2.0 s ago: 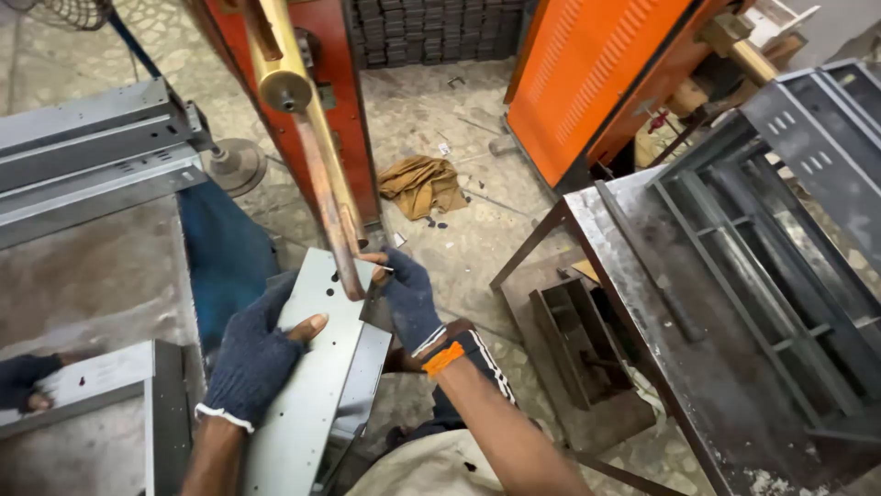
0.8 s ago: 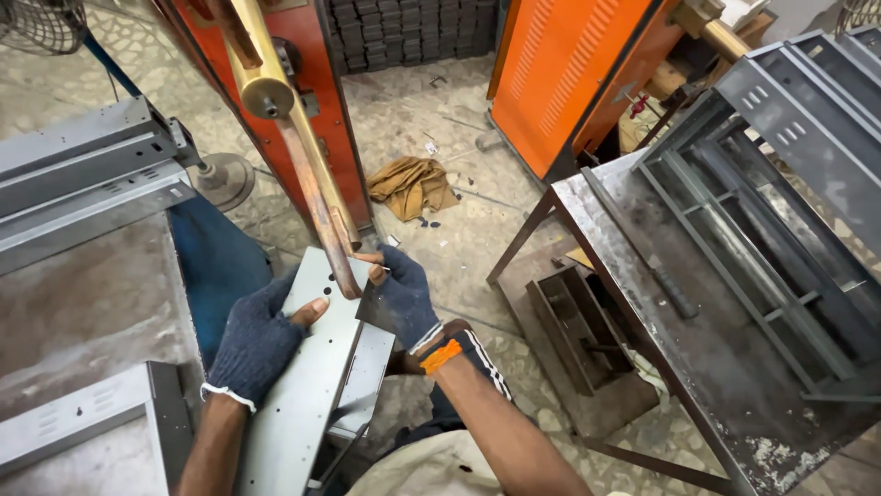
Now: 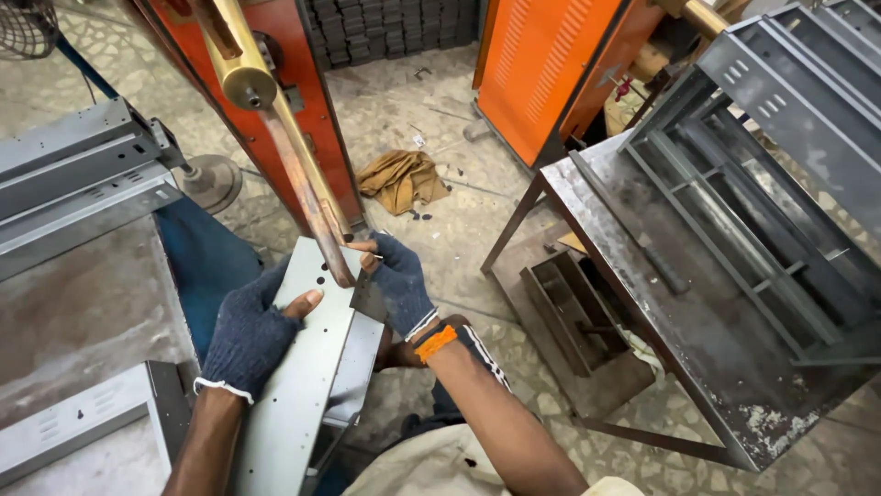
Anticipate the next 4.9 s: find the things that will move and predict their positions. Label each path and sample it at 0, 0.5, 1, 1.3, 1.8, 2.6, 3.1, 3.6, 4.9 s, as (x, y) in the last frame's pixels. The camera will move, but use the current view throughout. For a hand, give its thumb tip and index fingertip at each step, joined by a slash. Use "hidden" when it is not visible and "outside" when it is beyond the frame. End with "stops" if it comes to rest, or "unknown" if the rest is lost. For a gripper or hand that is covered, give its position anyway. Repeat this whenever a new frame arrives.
small flat metal strip: (372, 255) (371, 257) (373, 240) (372, 239) (370, 233) (364, 221) (363, 259) (363, 260) (364, 247)
left hand: (318, 295)/(297, 260) (315, 290)/(296, 256) (310, 289)/(294, 259) (306, 290)/(290, 259) (303, 293)/(290, 264) (303, 294)/(290, 265) (307, 297)/(287, 266) (310, 299)/(285, 267) (301, 281)/(289, 258)
right hand: (360, 254)/(352, 247) (362, 253)/(355, 247) (343, 301)/(360, 245) (338, 306)/(358, 248) (332, 314)/(351, 248) (338, 308)/(341, 246) (351, 264)/(341, 255) (354, 266)/(347, 255) (365, 292)/(352, 239)

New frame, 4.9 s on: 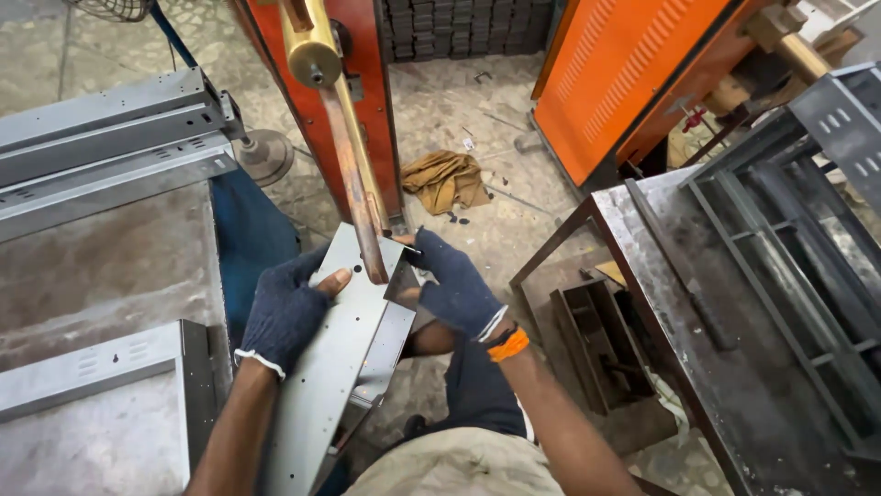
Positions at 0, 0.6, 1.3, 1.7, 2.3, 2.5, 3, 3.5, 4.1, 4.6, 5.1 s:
grey sheet-metal box frame: (335, 358) (319, 340) (301, 347) (302, 361) (372, 426) (413, 459) (518, 468) (582, 397) (845, 388) outside (870, 277)
small flat metal strip: (410, 249) (409, 236) (410, 282) (412, 287) (473, 318) (517, 344) (624, 378) (639, 259) (632, 160) (701, 184) (698, 198)
left hand: (345, 274)/(336, 249) (342, 239)/(330, 233) (339, 253)/(325, 270) (340, 258)/(332, 280) (371, 322)/(373, 348) (465, 361)/(451, 333) (627, 405)/(597, 412) (646, 286)/(600, 298) (642, 150)/(624, 181) (705, 198)/(685, 230) (703, 210)/(689, 234)
right hand: (405, 295)/(400, 240) (427, 293)/(426, 257) (412, 305)/(410, 275) (411, 298)/(412, 279) (494, 325)/(502, 330) (544, 350)/(548, 345) (654, 464)/(637, 445) (649, 467)/(701, 456) (841, 355)/outside (841, 207)/outside (819, 219)/(851, 203)

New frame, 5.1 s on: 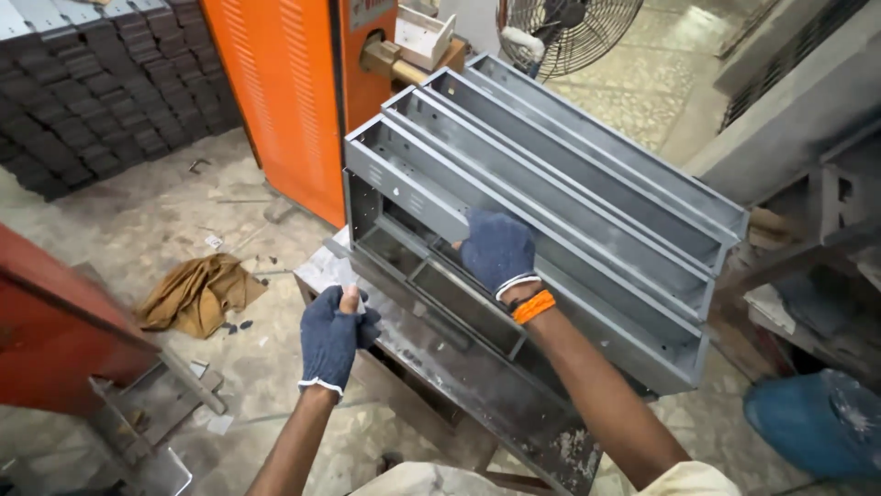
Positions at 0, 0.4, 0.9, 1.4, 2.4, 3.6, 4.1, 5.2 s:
grey sheet-metal box frame: (509, 276) (512, 268) (188, 488) stops
long flat metal file: (420, 306) (420, 306) (420, 306) (397, 294) outside outside outside outside
small flat metal strip: (346, 276) (375, 255) (360, 278) (274, 338) outside outside outside outside
left hand: (352, 287)/(360, 309) (380, 265)/(387, 270) (366, 289)/(372, 293) (280, 346)/(293, 352) outside outside outside outside
right hand: (455, 243)/(469, 220) (472, 255)/(483, 229) (414, 339)/(414, 313) (414, 339)/(425, 305) outside outside/(49, 489) outside outside

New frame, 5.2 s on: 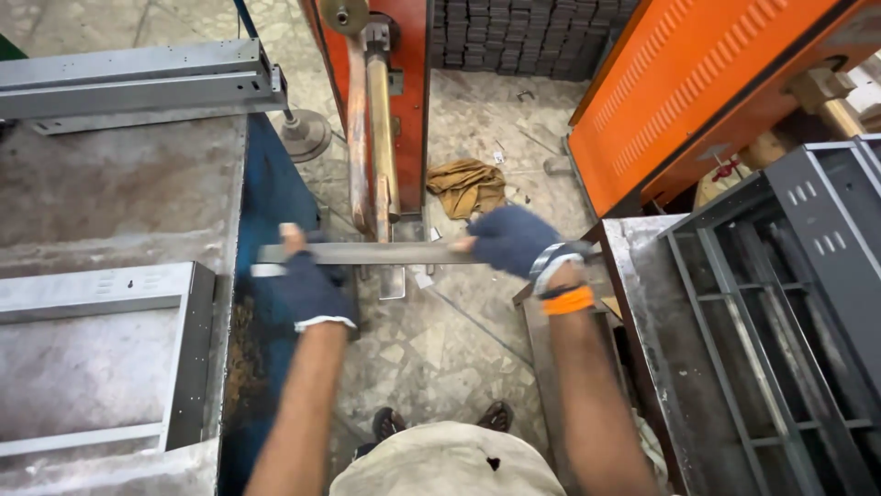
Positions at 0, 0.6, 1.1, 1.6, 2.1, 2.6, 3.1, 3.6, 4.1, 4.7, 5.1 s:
long flat metal file: (406, 254) (392, 260) (365, 277) (395, 256) (474, 236) (454, 232) (392, 294) (599, 331) (659, 290) (657, 277) (654, 293)
small flat metal strip: (267, 270) (241, 268) (223, 293) (248, 281) (303, 249) (282, 259) (246, 301) (517, 283) (578, 278) (528, 286) hidden
left hand: (286, 229)/(295, 239) (270, 223)/(290, 234) (242, 254)/(273, 259) (277, 247)/(285, 261) (330, 227)/(342, 256) (298, 240)/(312, 247) (268, 276)/(275, 277) (540, 287)/(536, 320) (600, 282)/(599, 299) (545, 287)/(548, 306) (380, 281)/(399, 294)
right hand: (448, 248)/(471, 254) (438, 258)/(451, 249) (411, 275)/(424, 267) (438, 249)/(457, 260) (523, 228)/(548, 235) (496, 224)/(516, 229) (452, 323)/(448, 284) (614, 388)/(630, 381) (657, 327)/(668, 325) (636, 305)/(663, 295) (427, 314)/(427, 307)

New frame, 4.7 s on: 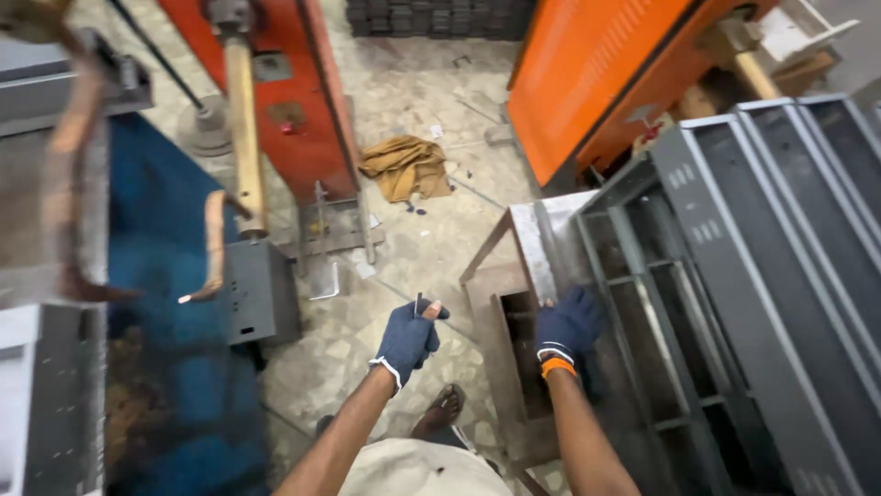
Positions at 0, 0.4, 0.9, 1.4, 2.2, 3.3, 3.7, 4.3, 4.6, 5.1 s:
grey sheet-metal box frame: (41, 400) (41, 400) (41, 400) outside outside (381, 413) (286, 434) (273, 378) (247, 389) (211, 433)
long flat metal file: (557, 276) (552, 304) stops
left hand: (435, 303)/(443, 322) (260, 313)/(286, 323) (49, 363)/(62, 375) (122, 380)/(115, 391) (395, 350)/(397, 341) (397, 343)/(405, 328) (317, 339)/(328, 320) (320, 320)/(332, 309) (321, 346)/(323, 345) (294, 392)/(308, 393)
right hand: (545, 304)/(569, 292) (323, 340)/(322, 332) (141, 389)/(143, 377) (171, 381)/(178, 370) (402, 322)/(388, 324) (386, 291)/(406, 294) (304, 277)/(326, 273) (297, 267)/(320, 268) (265, 312)/(291, 257) (255, 350)/(284, 274)

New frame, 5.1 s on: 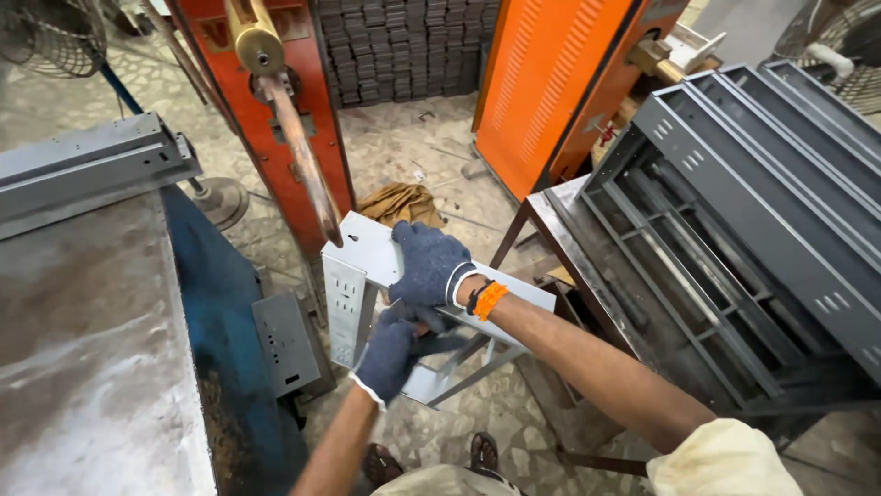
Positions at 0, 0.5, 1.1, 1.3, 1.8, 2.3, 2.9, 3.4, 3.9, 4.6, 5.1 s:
grey sheet-metal box frame: (420, 310) (406, 304) (412, 299) (415, 301) (416, 298) (412, 296) stops
left hand: (423, 329)/(434, 328) (280, 309)/(265, 293) (319, 261)/(318, 241) (323, 260)/(326, 238) (345, 265)/(326, 241) (351, 262)/(334, 238) (353, 255)/(331, 236) (350, 251)/(324, 228) (341, 254)/(295, 215) (309, 259)/(322, 235) (321, 261)/(322, 234)
right hand: (391, 294)/(399, 235) (377, 298)/(388, 222) (375, 295)/(392, 220) (377, 291)/(389, 223) (371, 293)/(380, 225) (375, 294)/(385, 228) (372, 293)/(381, 215) (370, 289)/(377, 213) (373, 291)/(379, 223) stops

